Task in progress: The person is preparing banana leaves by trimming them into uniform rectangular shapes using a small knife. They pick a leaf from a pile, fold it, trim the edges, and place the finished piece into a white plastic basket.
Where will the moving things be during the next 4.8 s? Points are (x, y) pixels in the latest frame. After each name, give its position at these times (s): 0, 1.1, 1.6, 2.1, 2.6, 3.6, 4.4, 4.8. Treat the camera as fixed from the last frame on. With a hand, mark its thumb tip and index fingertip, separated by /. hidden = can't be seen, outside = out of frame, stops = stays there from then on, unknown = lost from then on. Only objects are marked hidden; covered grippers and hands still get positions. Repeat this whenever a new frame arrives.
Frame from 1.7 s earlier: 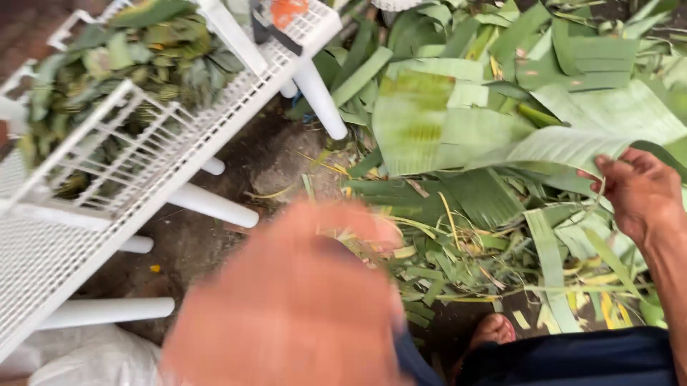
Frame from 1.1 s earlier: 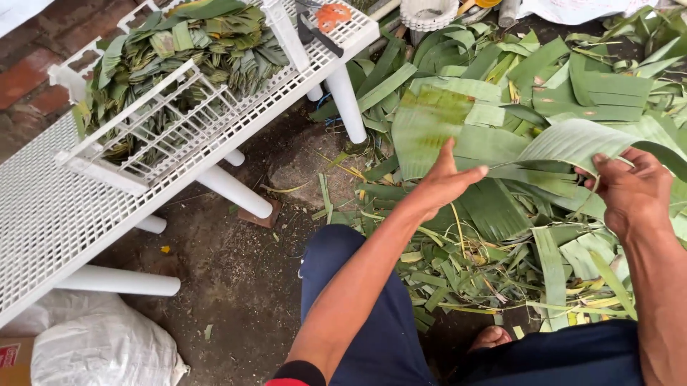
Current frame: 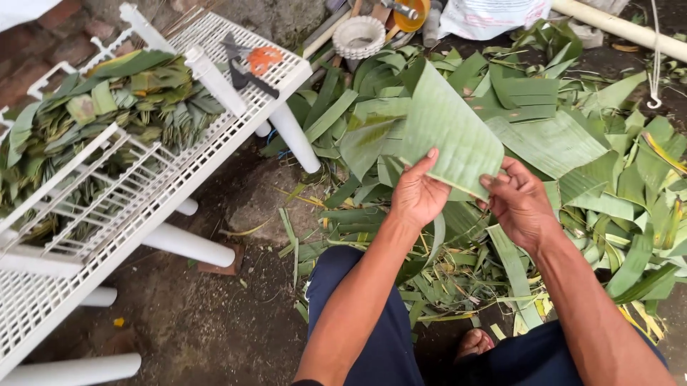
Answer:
large banana leaf piece: (449, 134) (445, 145) (442, 146) (446, 148) (445, 149) (443, 150) (450, 153) (447, 167)
left hand: (438, 153)/(434, 139) (441, 178)/(430, 160) (439, 172)/(428, 155) (441, 175)/(430, 159) (443, 174)/(432, 158) (440, 176)/(430, 159) (444, 174)/(433, 155) (439, 186)/(435, 171)
right hand: (483, 179)/(489, 159) (473, 171)/(482, 162) (472, 171)/(480, 163) (473, 172)/(482, 165) (474, 172)/(483, 166) (471, 172)/(482, 166) (472, 174)/(481, 170) (478, 168)/(482, 165)

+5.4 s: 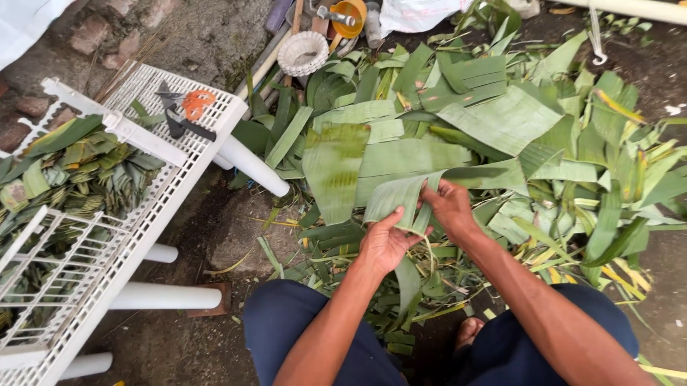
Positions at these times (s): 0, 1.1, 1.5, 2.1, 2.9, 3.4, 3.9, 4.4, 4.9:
large banana leaf piece: (399, 200) (385, 218) (400, 224) (395, 236) (426, 220) (417, 218) (412, 219) (410, 218) (416, 211)
bunch of torn banana leaf strips: hidden hidden hidden (504, 217) (476, 229) (463, 227) (463, 225) (457, 223) (484, 195)
left hand: (404, 206)/(405, 202) (397, 238)/(396, 235) (408, 246)/(410, 246) (404, 247)/(410, 261) (416, 245)/(414, 232) (412, 248)/(405, 234) (410, 246)/(402, 233) (409, 247)/(401, 233) (403, 246)/(399, 236)
right hand: (418, 192)/(418, 193) (569, 187)/(574, 182) (430, 231)/(437, 245) (506, 202)/(503, 203) (446, 234)/(454, 241) (436, 239)/(447, 247) (434, 237)/(446, 245) (437, 239)/(444, 245) (461, 201)/(465, 202)

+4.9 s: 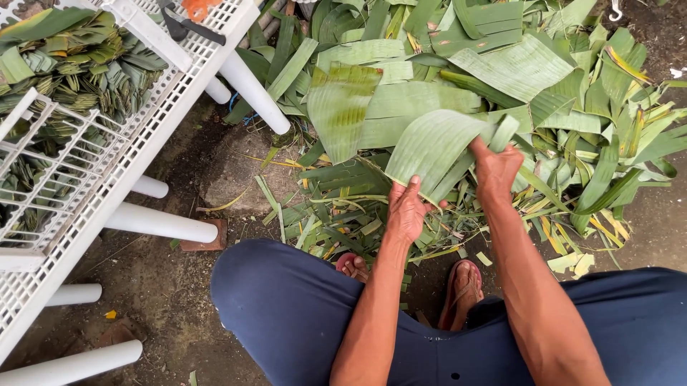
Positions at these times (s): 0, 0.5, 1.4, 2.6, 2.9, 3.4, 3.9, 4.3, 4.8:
large banana leaf piece: (432, 148) (409, 154) (428, 157) (441, 160) (438, 157) (436, 157) (436, 157) (435, 156) (442, 155)
bunch of torn banana leaf strips: (502, 133) (498, 142) (491, 159) (489, 160) (483, 160) (480, 159) (480, 161) (478, 160) (522, 143)
left hand: (416, 182)/(411, 173) (403, 178)/(397, 175) (415, 177)/(426, 180) (426, 181)/(425, 176) (427, 181)/(423, 172) (428, 178)/(423, 168) (434, 183)/(427, 172) stops
right hand: (478, 139)/(481, 140) (604, 115)/(601, 115) (472, 156)/(479, 167) (457, 176)/(468, 183) (457, 178)/(467, 186) (454, 177)/(463, 184) (452, 177)/(462, 185) (454, 180)/(458, 179) (489, 142)/(497, 143)

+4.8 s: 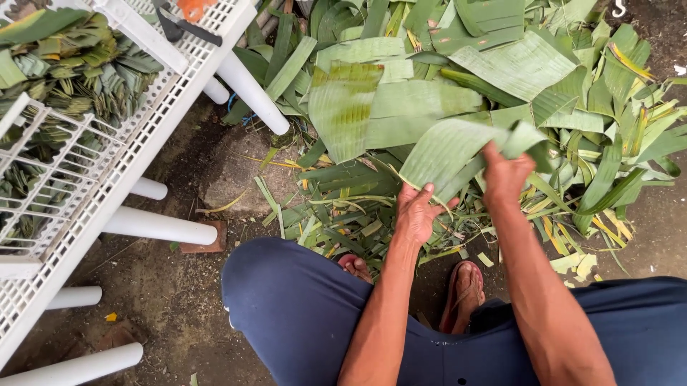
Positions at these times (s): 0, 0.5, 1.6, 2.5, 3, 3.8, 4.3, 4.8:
large banana leaf piece: (440, 153) (402, 151) (426, 156) (451, 151) (445, 154) (443, 154) stops
bunch of torn banana leaf strips: (521, 140) (649, 153) (502, 168) (494, 162) (487, 158) stops
left hand: (434, 183)/(425, 173) (408, 181)/(403, 184) (422, 176)/(421, 182) (427, 177)/(426, 171) (435, 177)/(432, 167) (432, 178)/(426, 166) stops
right hand: (487, 140)/(495, 141) (595, 126)/(587, 138) (495, 154)/(495, 154) (460, 174)/(468, 180) (456, 173)/(464, 181) (454, 176)/(461, 183) (455, 177)/(461, 181) (459, 167)/(464, 167)

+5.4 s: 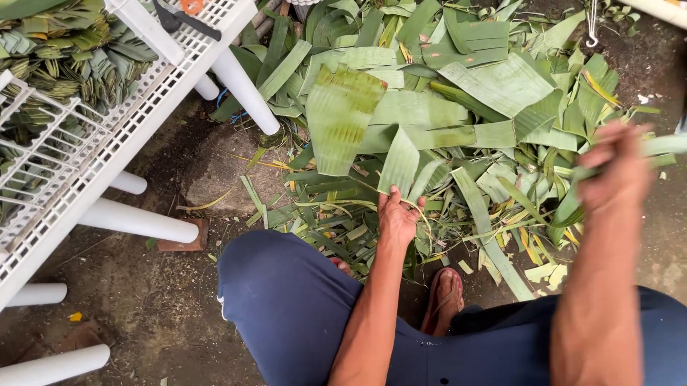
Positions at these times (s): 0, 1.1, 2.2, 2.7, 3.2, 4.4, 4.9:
large banana leaf piece: (400, 164) (410, 177) (447, 172) (428, 157) (422, 162) (422, 166) (418, 166)
bunch of torn banana leaf strips: (644, 149) (515, 181) (483, 172) (479, 163) (471, 175) (468, 177) (464, 179)
left hand: (395, 186)/(397, 184) (407, 195)/(409, 206) (402, 183)/(429, 210) (400, 175)/(410, 170) (423, 197)/(410, 182) (418, 200)/(408, 183) (414, 201)/(405, 186)
right hand: (635, 125)/(607, 132) (502, 170)/(505, 182) (453, 189)/(459, 194) (451, 182)/(460, 192) (445, 187)/(452, 194) (439, 193)/(448, 202) (440, 197)/(445, 203)

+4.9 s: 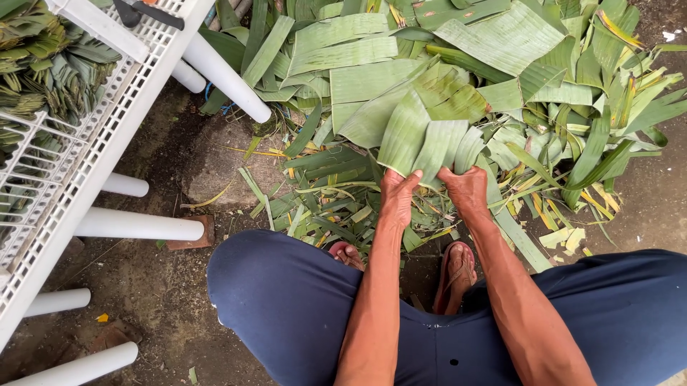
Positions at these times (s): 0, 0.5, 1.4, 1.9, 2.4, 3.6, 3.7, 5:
large banana leaf piece: (419, 139) (420, 137) (402, 148) (408, 147) (398, 139) stops
bunch of torn banana leaf strips: (468, 149) (515, 132) (460, 160) (464, 159) (495, 144) (460, 149) stops
left hand: (418, 176)/(408, 161) (414, 181)/(408, 165) (405, 177)/(399, 174) (403, 172)/(405, 179) (387, 172)/(397, 183) (406, 173)/(403, 172) (406, 173)/(403, 168) (417, 175)/(406, 167)
right hand: (444, 171)/(449, 176) (481, 136)/(492, 135) (425, 171)/(430, 170) (429, 164)/(434, 165) (498, 137)/(503, 147) (432, 167)/(440, 171) (434, 167)/(442, 172) (430, 163)/(436, 170)

